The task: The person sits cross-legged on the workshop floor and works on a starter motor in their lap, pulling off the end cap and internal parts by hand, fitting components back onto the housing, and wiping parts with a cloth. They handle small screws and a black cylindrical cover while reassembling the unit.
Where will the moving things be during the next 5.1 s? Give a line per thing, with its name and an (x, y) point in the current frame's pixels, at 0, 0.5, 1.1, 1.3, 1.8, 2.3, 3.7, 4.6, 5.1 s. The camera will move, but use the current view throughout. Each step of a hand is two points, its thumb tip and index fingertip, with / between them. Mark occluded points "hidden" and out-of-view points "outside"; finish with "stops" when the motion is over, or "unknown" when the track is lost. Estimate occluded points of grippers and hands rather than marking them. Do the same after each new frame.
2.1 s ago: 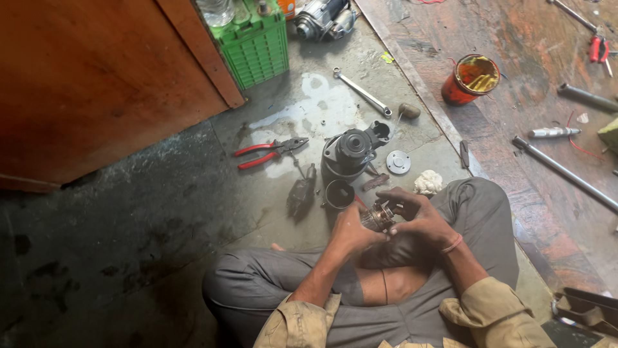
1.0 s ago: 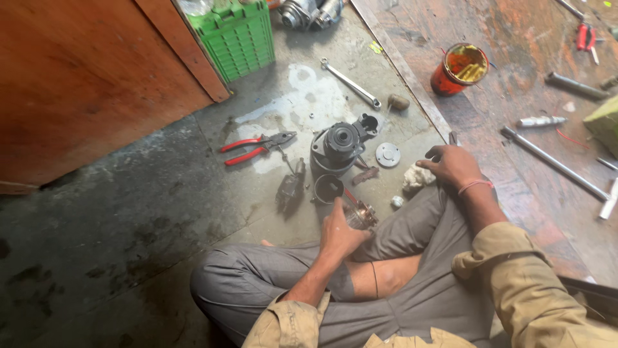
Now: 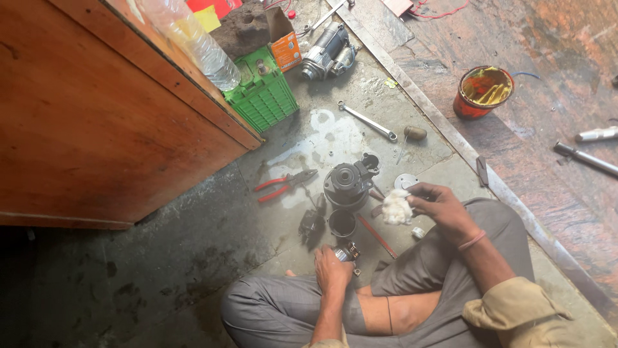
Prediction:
large white cotton rag wad: (397, 207) (381, 232) (379, 229) (384, 222) (379, 228) (420, 216) (360, 189) stops
small white cotton rag piece: hidden hidden hidden hidden (425, 184) (448, 179) (374, 182) (361, 172) (366, 179)
left hand: (348, 263)/(331, 249) (365, 255)/(340, 235) (380, 230)/(375, 214) (386, 227)/(383, 209) (380, 230)/(376, 209) (437, 234)/(401, 205) (381, 200)/(359, 168) stops
right hand: (405, 197)/(398, 192) (382, 221)/(377, 216) (383, 213)/(374, 212) (390, 202)/(379, 200) (430, 170)/(421, 170) (447, 166)/(445, 160) (373, 187)/(373, 176) (358, 204)/(357, 175) (362, 208)/(363, 182)

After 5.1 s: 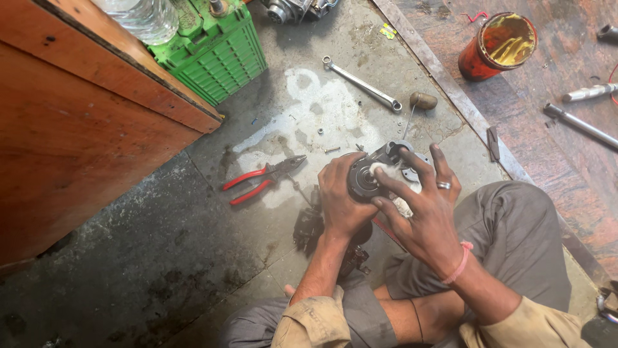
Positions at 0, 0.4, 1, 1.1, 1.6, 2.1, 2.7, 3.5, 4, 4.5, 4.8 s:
small white cotton rag piece: (380, 170) (384, 166) (369, 158) (367, 159) (363, 158) (361, 183) (368, 181) (357, 164) (357, 157) (358, 172) (371, 182)
left hand: (388, 193)/(363, 155) (390, 192)/(363, 153) (386, 186)/(365, 151) (386, 186)/(365, 152) (375, 175)/(364, 154) (379, 180)/(364, 153) (388, 185)/(368, 154) (383, 176)/(368, 148) (386, 184)/(357, 142) (380, 183)/(349, 137) (392, 186)/(351, 136)
right hand: (375, 206)/(377, 175) (381, 202)/(379, 172) (359, 199)/(367, 162) (354, 200)/(364, 162) (344, 215)/(357, 169) (368, 244)/(363, 196) (381, 231)/(369, 194) (354, 211)/(356, 169) (351, 203)/(356, 158) (360, 221)/(362, 180) (377, 230)/(376, 190)

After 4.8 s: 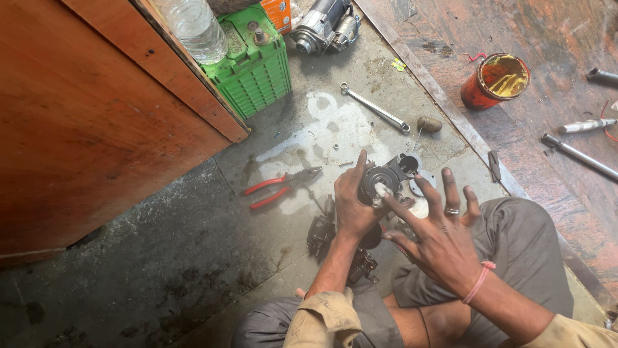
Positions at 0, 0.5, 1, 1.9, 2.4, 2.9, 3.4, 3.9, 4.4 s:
small white cotton rag piece: (381, 191) (389, 173) (367, 180) (413, 195) (384, 171) (382, 188) (375, 167) hidden hidden
dark starter motor housing: (385, 181) (384, 182) (385, 181) (384, 182) (381, 185) (383, 183) (378, 187) (366, 187) (365, 188)
left hand: (400, 199)/(363, 151) (401, 198)/(366, 150) (395, 197)/(365, 154) (400, 199)/(367, 153) (402, 202)/(367, 154) (396, 198)/(367, 153) (401, 197)/(368, 152) (376, 192)/(357, 155) (379, 203)/(354, 159)
right hand: (386, 237)/(386, 199) (382, 210)/(389, 172) (369, 224)/(369, 186) (422, 197)/(426, 187) (388, 170)/(389, 162) (392, 200)/(386, 189) (384, 175)/(381, 166) (370, 202)/(367, 195) (380, 194)/(376, 183)

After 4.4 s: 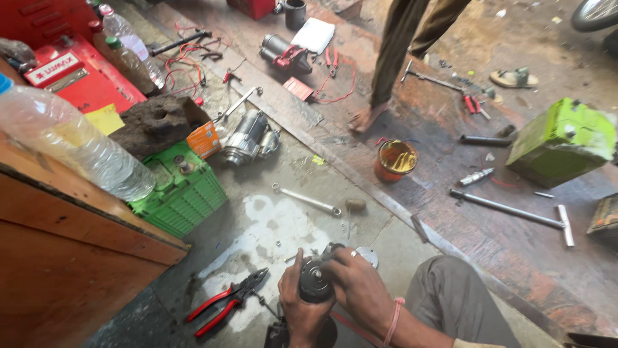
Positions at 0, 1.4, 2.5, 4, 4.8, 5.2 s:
dark starter motor housing: (318, 276) (329, 266) (329, 279) (331, 278) (332, 275) (328, 279)
left hand: (335, 289)/(300, 250) (341, 282)/(310, 251) (351, 284)/(314, 249) (358, 286)/(315, 251) (362, 287)/(319, 256) (351, 284)/(319, 253)
right hand: (330, 281)/(324, 272) (332, 304)/(315, 288) (333, 273)/(320, 261) (342, 270)/(327, 261) (354, 272)/(340, 264) (332, 275)/(321, 267)

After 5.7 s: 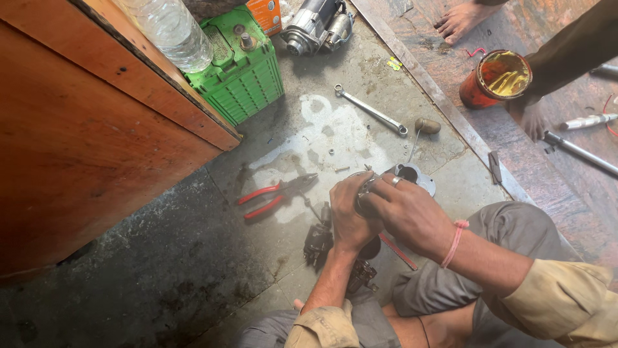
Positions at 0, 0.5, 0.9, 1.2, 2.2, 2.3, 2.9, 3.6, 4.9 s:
small white cotton rag piece: (386, 196) (385, 201) hidden hidden (500, 168) (578, 144) (398, 193) (413, 197) (397, 199)
dark starter motor housing: (377, 190) (383, 193) (380, 195) (377, 191) (380, 193) (381, 195) (382, 204) stops
left hand: (387, 205)/(370, 173) (399, 209)/(372, 172) (400, 209)/(374, 173) (393, 202)/(373, 172) (405, 213)/(371, 179) (405, 215)/(372, 181) (395, 225)/(373, 184) (397, 221)/(374, 185) (393, 218)/(372, 183)
right hand: (382, 215)/(371, 202) (402, 228)/(389, 205) (402, 201)/(390, 188) (380, 219)/(368, 203) (524, 186)/(502, 166) (589, 161)/(589, 147) (412, 202)/(404, 190) (428, 208)/(419, 199) (411, 212)/(404, 200)

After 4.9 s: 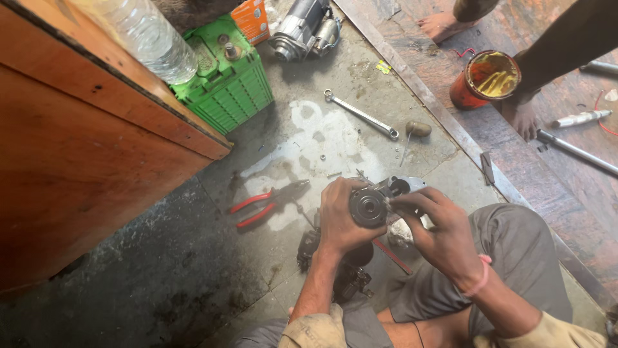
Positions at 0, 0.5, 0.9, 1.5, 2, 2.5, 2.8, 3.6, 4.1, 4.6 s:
small white cotton rag piece: (389, 203) (376, 193) hidden hidden hidden (387, 150) hidden hidden (378, 210) (366, 200)
left hand: (387, 222)/(365, 187) (389, 220)/(365, 186) (388, 220)/(348, 171) (387, 215)/(338, 164) (388, 219)/(340, 162) (397, 219)/(343, 162) stops
right hand: (404, 216)/(396, 205) (392, 208)/(386, 195) (368, 213)/(358, 197) (367, 220)/(355, 205) (378, 199)/(363, 182) (387, 159)/(382, 155) (383, 199)/(375, 186) (370, 205)/(369, 193) (390, 216)/(387, 203) (388, 220)/(372, 202)

